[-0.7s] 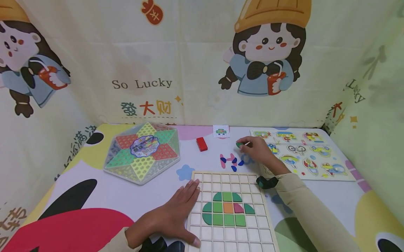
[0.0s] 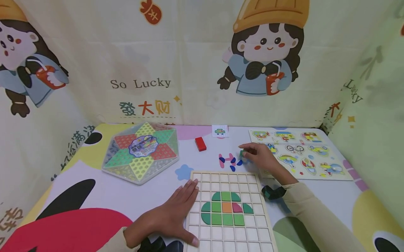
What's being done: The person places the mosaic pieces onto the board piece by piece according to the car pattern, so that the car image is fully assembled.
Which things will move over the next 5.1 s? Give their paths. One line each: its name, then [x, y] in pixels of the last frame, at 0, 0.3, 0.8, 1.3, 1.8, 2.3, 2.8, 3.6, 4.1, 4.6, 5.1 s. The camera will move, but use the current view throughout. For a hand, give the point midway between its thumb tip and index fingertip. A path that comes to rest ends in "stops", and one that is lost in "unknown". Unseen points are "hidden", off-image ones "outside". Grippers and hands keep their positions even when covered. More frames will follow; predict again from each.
green quarter-circle mosaic piece: [241, 153] [240, 160] [243, 167] [244, 177] [245, 189] [249, 201] [250, 217] stops
right hand: [242, 153] [242, 159] [244, 168] [245, 177] [246, 190] [249, 201] [251, 217] [247, 221] [245, 215] [244, 193] [245, 173]

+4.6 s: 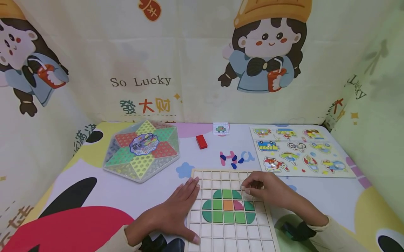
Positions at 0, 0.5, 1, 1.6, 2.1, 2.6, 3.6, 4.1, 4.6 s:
blue semicircle mosaic piece: [241, 160] [241, 160] [241, 160] [240, 161] [242, 161] [244, 159] [244, 179] [244, 197] [241, 214]
right hand: [245, 191] [246, 171] [242, 160] [241, 163] [242, 163] [245, 163] [243, 183] [242, 200] [239, 218]

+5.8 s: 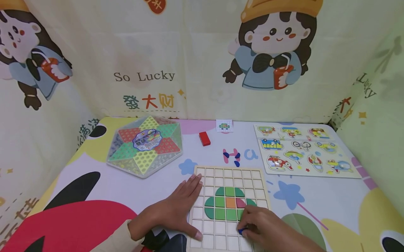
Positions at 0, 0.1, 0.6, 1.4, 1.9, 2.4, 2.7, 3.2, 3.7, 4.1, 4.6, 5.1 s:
blue semicircle mosaic piece: [237, 155] [237, 155] [237, 155] [237, 155] [237, 155] [237, 155] [237, 155] [237, 156] [237, 154] [236, 155] [239, 161] [243, 171]
right hand: [239, 237] [239, 236] [239, 235] [243, 198] [244, 174] [243, 160] [241, 157] [237, 156] [235, 154] [237, 155] [240, 161] [243, 172]

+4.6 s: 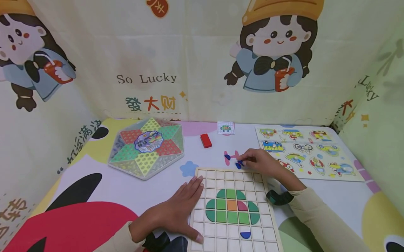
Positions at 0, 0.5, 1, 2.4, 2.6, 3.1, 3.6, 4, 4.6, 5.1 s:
blue semicircle mosaic piece: [241, 162] [245, 173] [242, 194] [244, 228] stops
right hand: [241, 163] [244, 174] [241, 194] [242, 229] [242, 229] [239, 216] [238, 188] [240, 170] [237, 166] [236, 166]

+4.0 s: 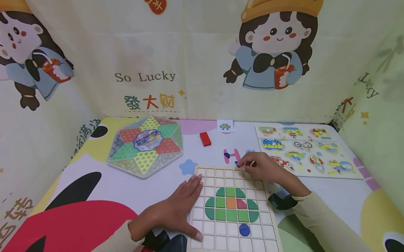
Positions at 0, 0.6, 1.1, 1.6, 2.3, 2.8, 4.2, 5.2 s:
blue semicircle mosaic piece: [237, 164] [238, 164] [237, 163] [237, 163] [243, 164] [240, 163] [222, 202] [218, 225]
right hand: [240, 169] [237, 165] [236, 164] [237, 165] [243, 167] [239, 165] [221, 207] [215, 229]

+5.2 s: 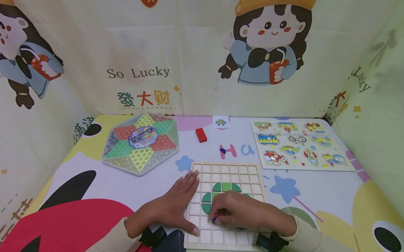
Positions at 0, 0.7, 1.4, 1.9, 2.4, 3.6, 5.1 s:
blue semicircle mosaic piece: [223, 150] [223, 150] [223, 150] [223, 150] [223, 150] [220, 158] [214, 210]
right hand: [212, 225] [212, 228] [219, 190] [224, 169] [227, 154] [221, 160] [214, 213]

